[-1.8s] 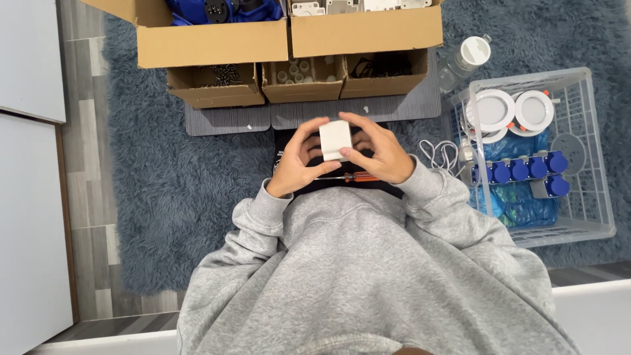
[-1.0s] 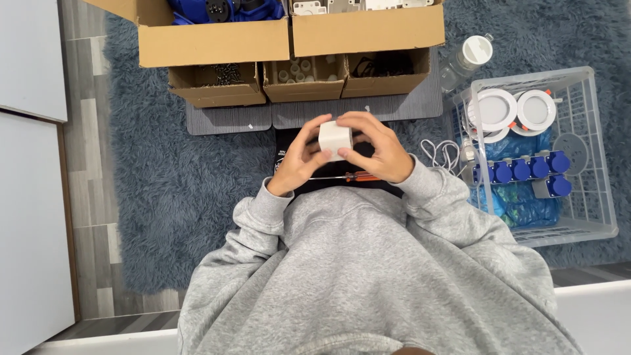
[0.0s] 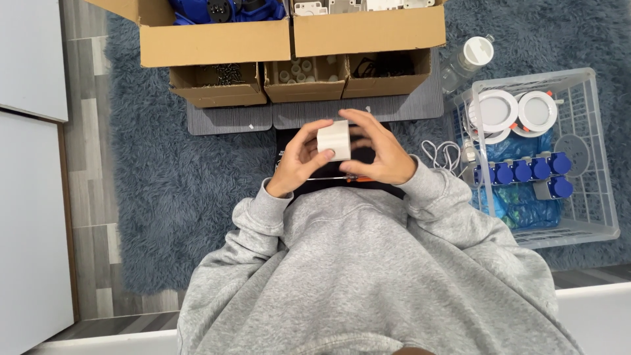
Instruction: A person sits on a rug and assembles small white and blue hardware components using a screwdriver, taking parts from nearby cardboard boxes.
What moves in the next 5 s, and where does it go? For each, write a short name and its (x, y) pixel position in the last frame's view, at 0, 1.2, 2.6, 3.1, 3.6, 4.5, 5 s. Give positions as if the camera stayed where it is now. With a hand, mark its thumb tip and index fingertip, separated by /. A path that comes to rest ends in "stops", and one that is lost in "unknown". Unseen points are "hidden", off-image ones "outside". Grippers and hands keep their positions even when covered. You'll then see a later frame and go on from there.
white plastic socket housing: (334, 141) (333, 142) (326, 133) (321, 128) (317, 129) (314, 90) hidden
left hand: (333, 154)/(331, 121) (334, 153)/(330, 122) (327, 152)/(319, 117) (326, 151)/(311, 115) (316, 143)/(308, 115) (311, 129)/(284, 95) (327, 133)/(322, 118)
right hand: (341, 164)/(339, 116) (338, 160)/(336, 117) (338, 144)/(332, 111) (333, 139)/(331, 102) (327, 141)/(321, 103) (324, 103)/(310, 75) unknown

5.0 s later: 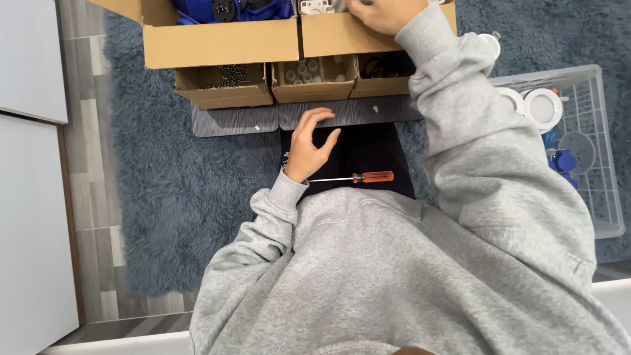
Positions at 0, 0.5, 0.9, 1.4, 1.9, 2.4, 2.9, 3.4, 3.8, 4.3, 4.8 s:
white socket with blue cap: (569, 182) (569, 182) (569, 182) (569, 182) (569, 182) (562, 181) (584, 165) (350, 125) (329, 116) stops
left hand: (338, 132)/(334, 117) (338, 133)/(336, 121) (340, 137)/(338, 126) (345, 138)/(342, 130) (340, 139)/(336, 128) (341, 143)/(339, 133) (340, 142)/(338, 132) (333, 127)/(337, 104) (321, 118)/(325, 107) (331, 114)/(309, 118) (322, 116)/(314, 106)

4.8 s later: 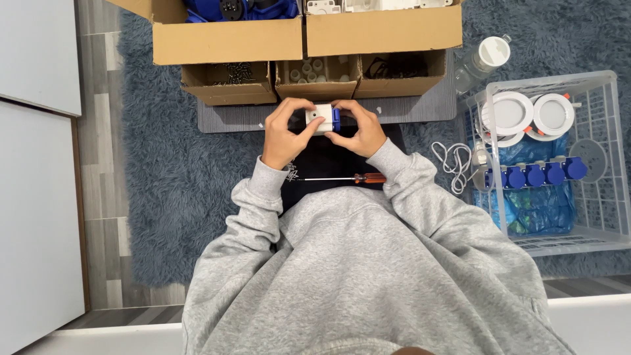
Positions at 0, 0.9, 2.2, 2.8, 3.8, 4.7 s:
left hand: (320, 118)/(313, 108) (324, 115)/(316, 108) (314, 118)/(326, 113) (328, 113)/(318, 106) (315, 107)/(319, 106) (326, 77)/(322, 73)
right hand: (327, 132)/(337, 109) (327, 132)/(337, 108) (327, 131)/(337, 108) (326, 130)/(336, 107) (326, 130)/(336, 106) (364, 190)/(361, 176)

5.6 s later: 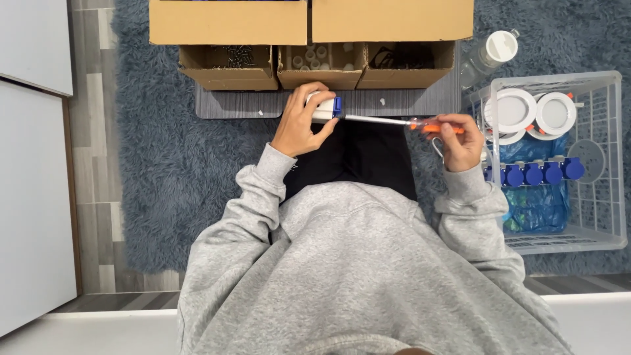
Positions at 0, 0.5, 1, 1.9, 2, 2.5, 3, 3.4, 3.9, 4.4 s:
right hand: (446, 125)/(443, 117) (446, 120)/(441, 115) (444, 121)/(435, 118) (437, 123)/(434, 117) (432, 127)/(434, 120) (431, 126)/(430, 119) (446, 120)/(445, 112) (446, 119)/(444, 111) (430, 123)/(427, 118) (431, 119)/(425, 116)

